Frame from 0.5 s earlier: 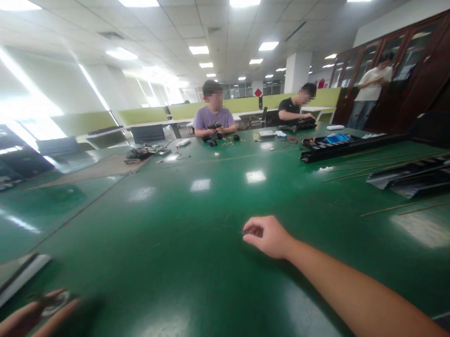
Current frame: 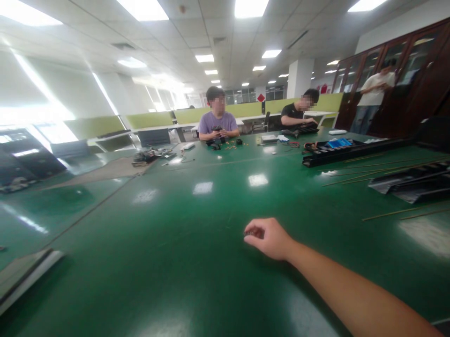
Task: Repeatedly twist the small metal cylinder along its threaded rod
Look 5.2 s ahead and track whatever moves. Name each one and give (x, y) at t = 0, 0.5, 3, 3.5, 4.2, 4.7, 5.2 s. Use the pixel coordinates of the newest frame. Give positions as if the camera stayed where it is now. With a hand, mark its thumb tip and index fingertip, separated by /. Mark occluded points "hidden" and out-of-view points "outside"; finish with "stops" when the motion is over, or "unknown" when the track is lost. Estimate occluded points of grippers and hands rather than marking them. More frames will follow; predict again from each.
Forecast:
metal cylinder with threaded rod: hidden hidden hidden hidden (209, 212) (231, 234) (234, 237)
small dark metal nut: (250, 233) (241, 243) hidden hidden hidden (249, 233) (247, 236)
right hand: (246, 240)/(244, 236) (241, 251)/(238, 243) (245, 265)/(236, 254) (245, 265)/(236, 255) (247, 232)/(246, 228) (249, 246)/(243, 222) (247, 246)/(242, 231)

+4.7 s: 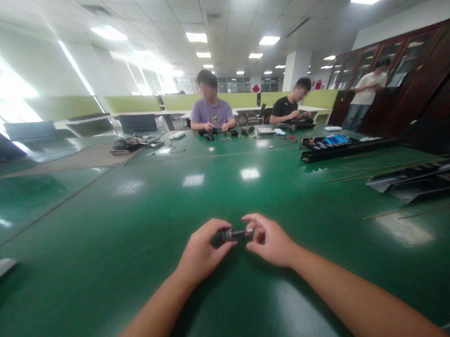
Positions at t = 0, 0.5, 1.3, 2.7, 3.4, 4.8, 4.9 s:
metal cylinder with threaded rod: (229, 235) (232, 238) (235, 237) stops
left hand: (231, 241)/(231, 230) (234, 244)/(236, 234) (238, 244)/(239, 233) stops
right hand: (249, 247)/(242, 221) (247, 248)/(241, 231) (247, 245)/(241, 235) (247, 242)/(244, 239) stops

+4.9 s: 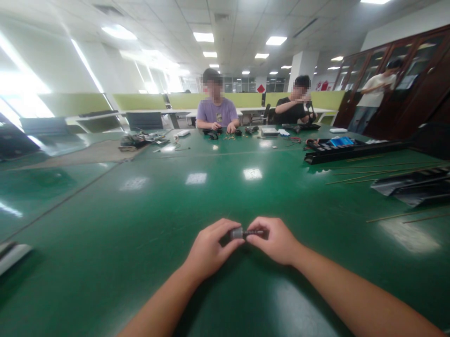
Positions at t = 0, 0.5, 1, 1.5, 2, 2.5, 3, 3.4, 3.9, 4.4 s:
metal cylinder with threaded rod: (238, 233) (237, 233) (236, 231) (236, 231) (235, 229) (234, 228) (234, 228) (232, 228) stops
small dark metal nut: (247, 233) (247, 232) (247, 231) (248, 230) (248, 228) (249, 227) (250, 227) stops
left hand: (241, 241)/(242, 229) (240, 240)/(241, 229) (239, 238)/(240, 226) (238, 238)/(240, 226) (237, 236)/(238, 224) (236, 236)/(237, 224) (236, 236)/(236, 223) (235, 234)/(236, 222) (232, 234)/(234, 221) unknown
right hand: (248, 237)/(248, 236) (249, 236)/(248, 236) (248, 233)/(249, 236) (248, 234)/(249, 236) (249, 233)/(249, 235) (249, 232)/(249, 233) (249, 231)/(249, 233) stops

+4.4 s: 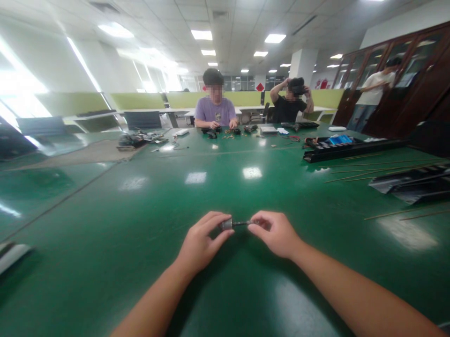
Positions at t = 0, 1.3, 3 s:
metal cylinder with threaded rod: (229, 224) (214, 215) outside
small dark metal nut: (251, 223) (254, 221) (237, 249)
right hand: (250, 227)/(250, 228) (250, 226)/(250, 227) (238, 255)/(234, 253)

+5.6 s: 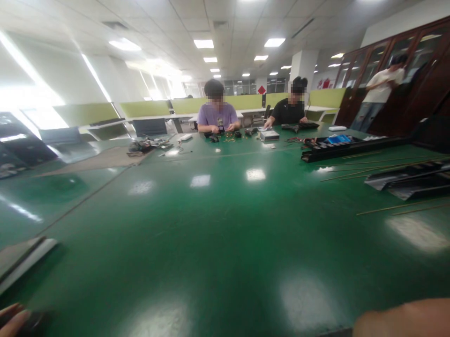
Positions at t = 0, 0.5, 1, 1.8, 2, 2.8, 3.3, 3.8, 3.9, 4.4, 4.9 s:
metal cylinder with threaded rod: hidden hidden (137, 234) (219, 227) (215, 221) (221, 227) stops

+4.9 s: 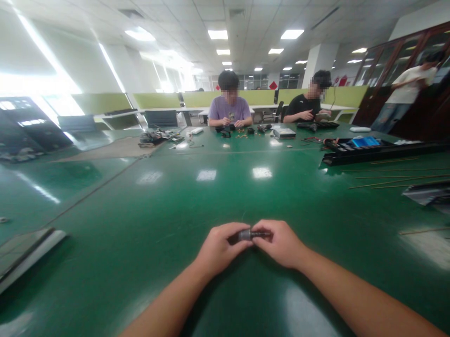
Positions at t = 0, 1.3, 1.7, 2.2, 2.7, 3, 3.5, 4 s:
left hand: (251, 242)/(251, 230) (250, 243)/(250, 230) (249, 242)/(249, 229) (249, 241)/(249, 229) (249, 242)/(249, 228) (248, 240)/(248, 228) (246, 239)/(247, 226) (244, 236)/(244, 223)
right hand: (255, 240)/(250, 238) (256, 240)/(253, 240) (256, 239)/(254, 239) (256, 239)/(254, 239) (256, 238)/(255, 239) (257, 238)/(256, 238) (259, 236)/(258, 236) (260, 234)/(259, 233)

